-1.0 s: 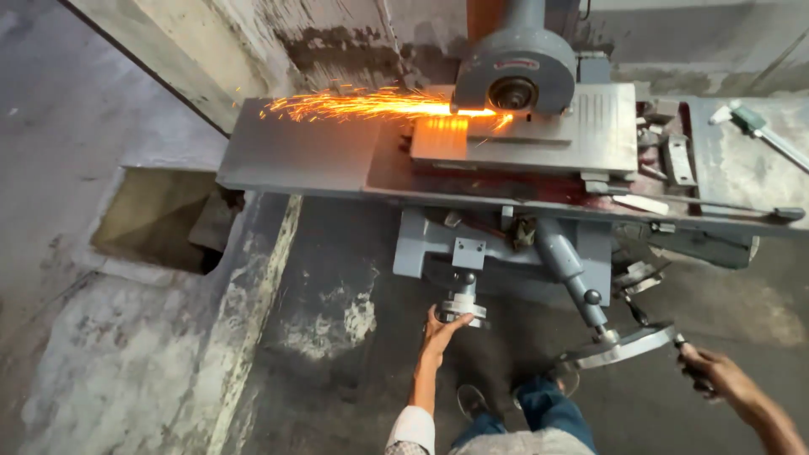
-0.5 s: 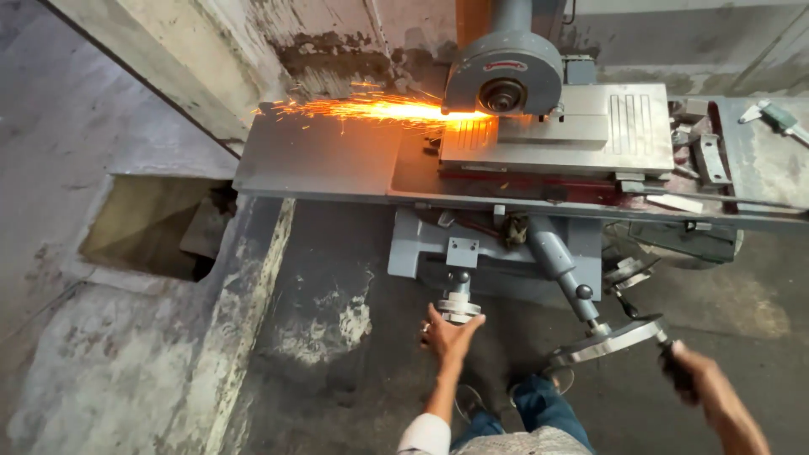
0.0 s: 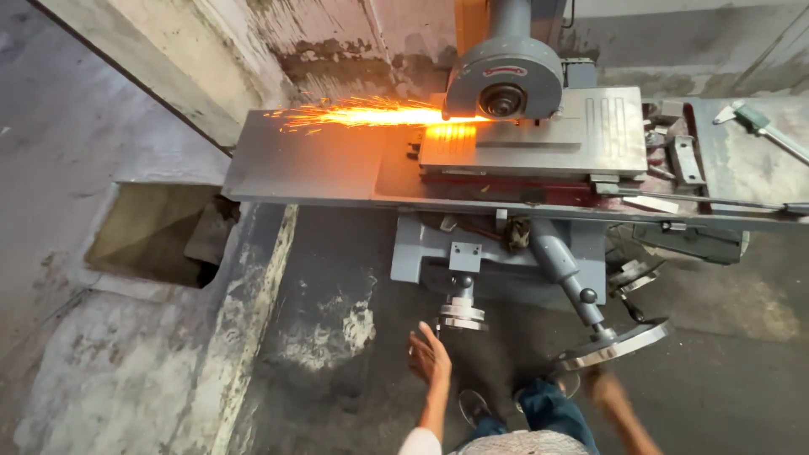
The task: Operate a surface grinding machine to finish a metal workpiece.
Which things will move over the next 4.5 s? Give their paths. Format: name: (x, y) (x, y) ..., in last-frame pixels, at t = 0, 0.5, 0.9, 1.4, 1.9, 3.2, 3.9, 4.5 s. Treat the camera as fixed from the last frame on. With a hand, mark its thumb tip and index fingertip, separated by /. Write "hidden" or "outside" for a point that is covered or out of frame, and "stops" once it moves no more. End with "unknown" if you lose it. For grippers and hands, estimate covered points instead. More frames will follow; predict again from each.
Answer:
left hand: (427, 325)/(418, 332) (446, 307)/(462, 329) (471, 318)/(464, 330) (480, 319)/(470, 334) (455, 315)/(474, 328) (485, 321)/(478, 319) (499, 319)/(487, 323) (486, 341)/(481, 339)
right hand: (594, 366)/(600, 382) (592, 377)/(586, 375) (601, 374)/(601, 395) (647, 341)/(657, 345) (639, 347)/(642, 341) (577, 377)/(574, 394) (572, 379)/(571, 398) (596, 383)/(592, 396)

